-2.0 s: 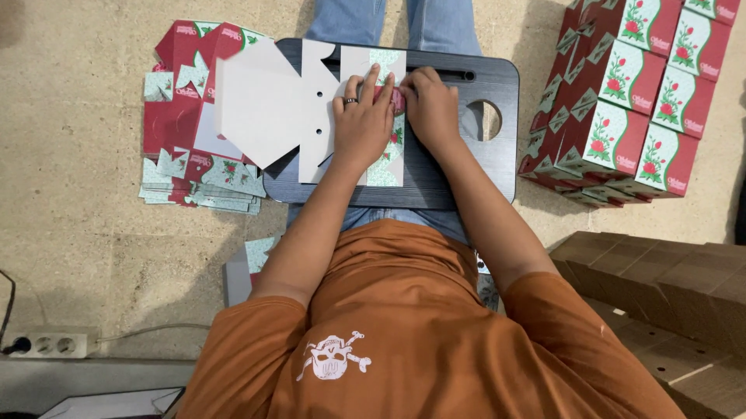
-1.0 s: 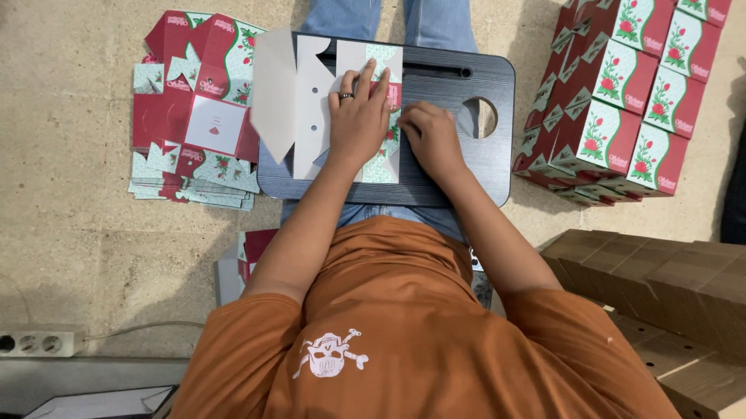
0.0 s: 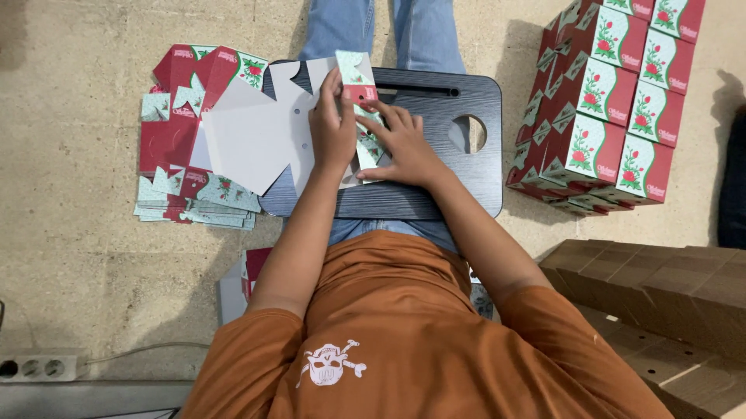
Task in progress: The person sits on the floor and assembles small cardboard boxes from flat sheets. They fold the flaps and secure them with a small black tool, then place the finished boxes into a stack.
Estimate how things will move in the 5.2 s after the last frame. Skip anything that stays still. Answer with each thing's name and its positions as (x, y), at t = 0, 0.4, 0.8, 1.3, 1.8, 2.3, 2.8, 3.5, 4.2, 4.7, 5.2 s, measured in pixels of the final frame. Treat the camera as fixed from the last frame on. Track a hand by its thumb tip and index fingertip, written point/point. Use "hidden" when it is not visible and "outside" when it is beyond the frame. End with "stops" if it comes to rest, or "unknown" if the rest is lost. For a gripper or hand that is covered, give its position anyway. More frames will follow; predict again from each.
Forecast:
left hand: (345, 92)/(337, 70) (344, 101)/(345, 77) (391, 125)/(396, 108) (371, 108)/(369, 89) (386, 101)/(366, 78) (385, 117)/(391, 106) stops
right hand: (356, 179)/(354, 116) (373, 147)/(374, 131) (434, 99)/(415, 92) (438, 109)/(438, 94) (408, 108)/(404, 91) (400, 117)/(407, 121) (389, 130)/(398, 136) (385, 133)/(390, 133) (391, 129)/(396, 128) (398, 125)/(400, 123) (399, 124)/(402, 124)

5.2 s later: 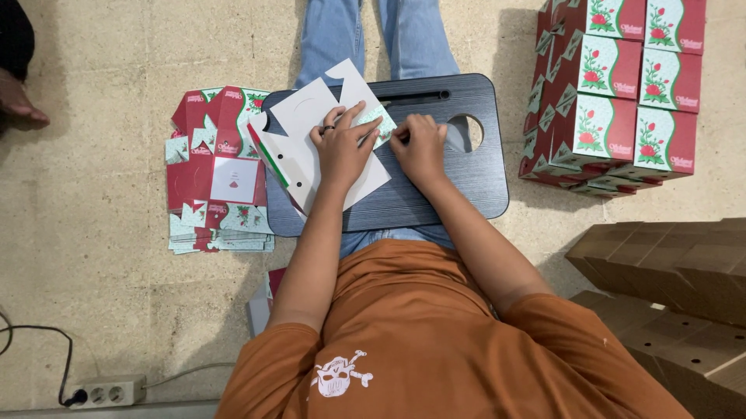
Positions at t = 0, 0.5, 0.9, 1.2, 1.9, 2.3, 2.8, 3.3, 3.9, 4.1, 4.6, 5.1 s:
die-cut cardboard box blank, white with red and green floral print: (317, 152) (316, 153) (313, 154) (310, 157) (303, 161) (304, 162) (323, 156) (343, 160) (333, 155) (328, 154) (332, 143) (335, 143)
left hand: (375, 131)/(383, 121) (374, 131)/(382, 120) (374, 131)/(382, 120) (373, 131)/(382, 119) (361, 128)/(372, 114) (360, 126)/(368, 110) (372, 123)/(370, 103) (412, 187)/(399, 130) (368, 139)/(375, 125) (356, 137)/(366, 125) (362, 132)/(377, 123) (368, 135)/(381, 122)
right hand: (395, 137)/(397, 138) (380, 149)/(384, 147) (389, 140)/(390, 139) (382, 149)/(384, 147) (385, 142)/(391, 141) (381, 155)/(382, 152) (400, 128)/(419, 86) (424, 118)/(439, 95) (432, 131)/(420, 121) (421, 131)/(414, 128) (405, 125)/(402, 119) (370, 161)/(374, 158)

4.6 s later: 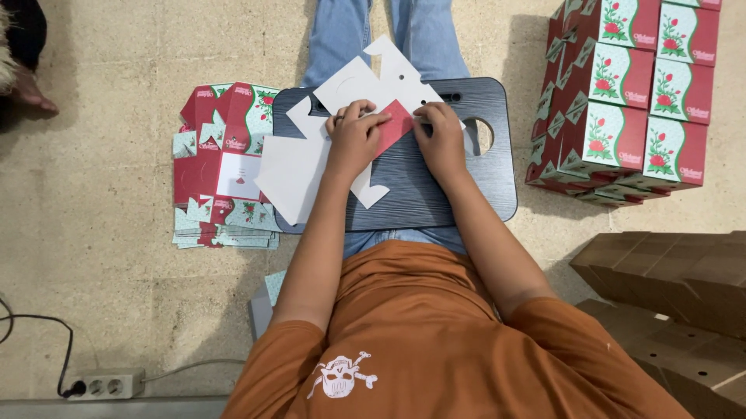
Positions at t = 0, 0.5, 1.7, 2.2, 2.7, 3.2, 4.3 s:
right hand: (417, 122)/(415, 115) (381, 157)/(385, 154) (399, 143)/(401, 141) (395, 143)/(398, 141) (390, 150)/(393, 146) (392, 145)/(395, 142) (405, 132)/(408, 129)

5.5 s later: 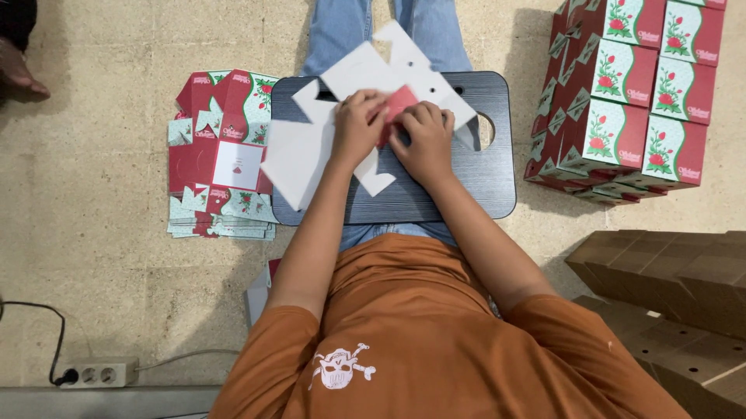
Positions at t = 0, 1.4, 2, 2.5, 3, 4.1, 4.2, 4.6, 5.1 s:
die-cut cardboard box blank, white with red and green floral print: (353, 120) (383, 97) (375, 93) (375, 89) (381, 90) stops
left hand: (388, 110)/(388, 97) (423, 163)/(390, 106) (402, 133)/(387, 101) (385, 122)/(386, 98) (381, 118)/(379, 96) (383, 124)/(388, 116) stops
right hand: (393, 130)/(395, 125) (443, 100)/(441, 89) (420, 110)/(420, 105) (404, 113)/(409, 102) (397, 129)/(393, 98) (410, 110)/(407, 107) (409, 111)/(405, 110) (395, 125)/(393, 103) (409, 114)/(404, 95)

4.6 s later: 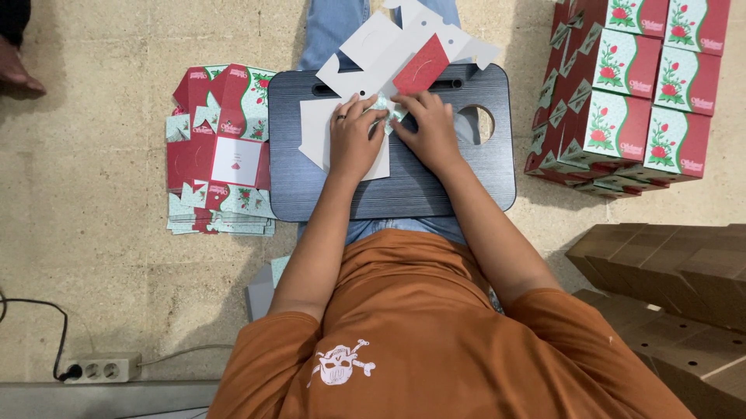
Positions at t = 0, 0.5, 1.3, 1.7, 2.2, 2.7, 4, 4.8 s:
left hand: (383, 123)/(387, 114) (381, 122)/(387, 113) (381, 123)/(387, 115) (382, 123)/(388, 115) (382, 123)/(388, 114) (381, 122)/(385, 109) (383, 120)/(378, 93) (378, 122)/(378, 85)
right hand: (394, 123)/(392, 101) (408, 111)/(403, 92) (414, 106)/(416, 78) (399, 118)/(405, 82) (407, 105)/(417, 73) (390, 130)/(403, 78) (403, 114)/(410, 80) (387, 133)/(401, 83)

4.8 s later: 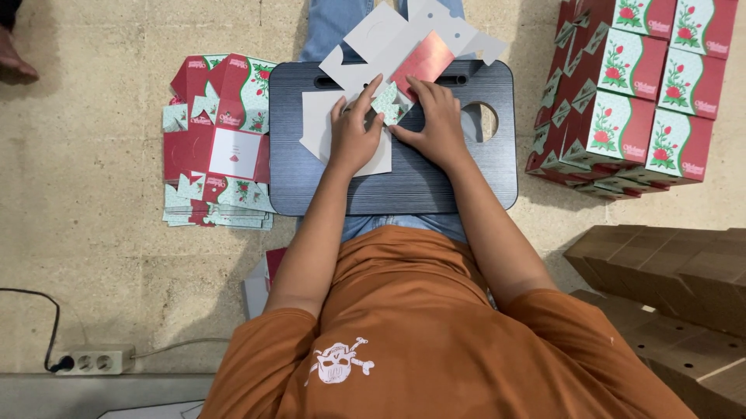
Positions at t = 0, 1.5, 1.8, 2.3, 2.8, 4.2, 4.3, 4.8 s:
left hand: (382, 116)/(383, 78) (384, 116)/(386, 98) (383, 116)/(387, 97) (379, 110)/(384, 87) (380, 108)/(375, 77) (382, 123)/(391, 114) stops
right hand: (390, 128)/(406, 77) (392, 126)/(402, 86) (391, 132)/(401, 86) (406, 106)/(411, 78) (386, 134)/(398, 100) (406, 112)/(409, 89) (407, 112)/(406, 94) (412, 104)/(408, 97)

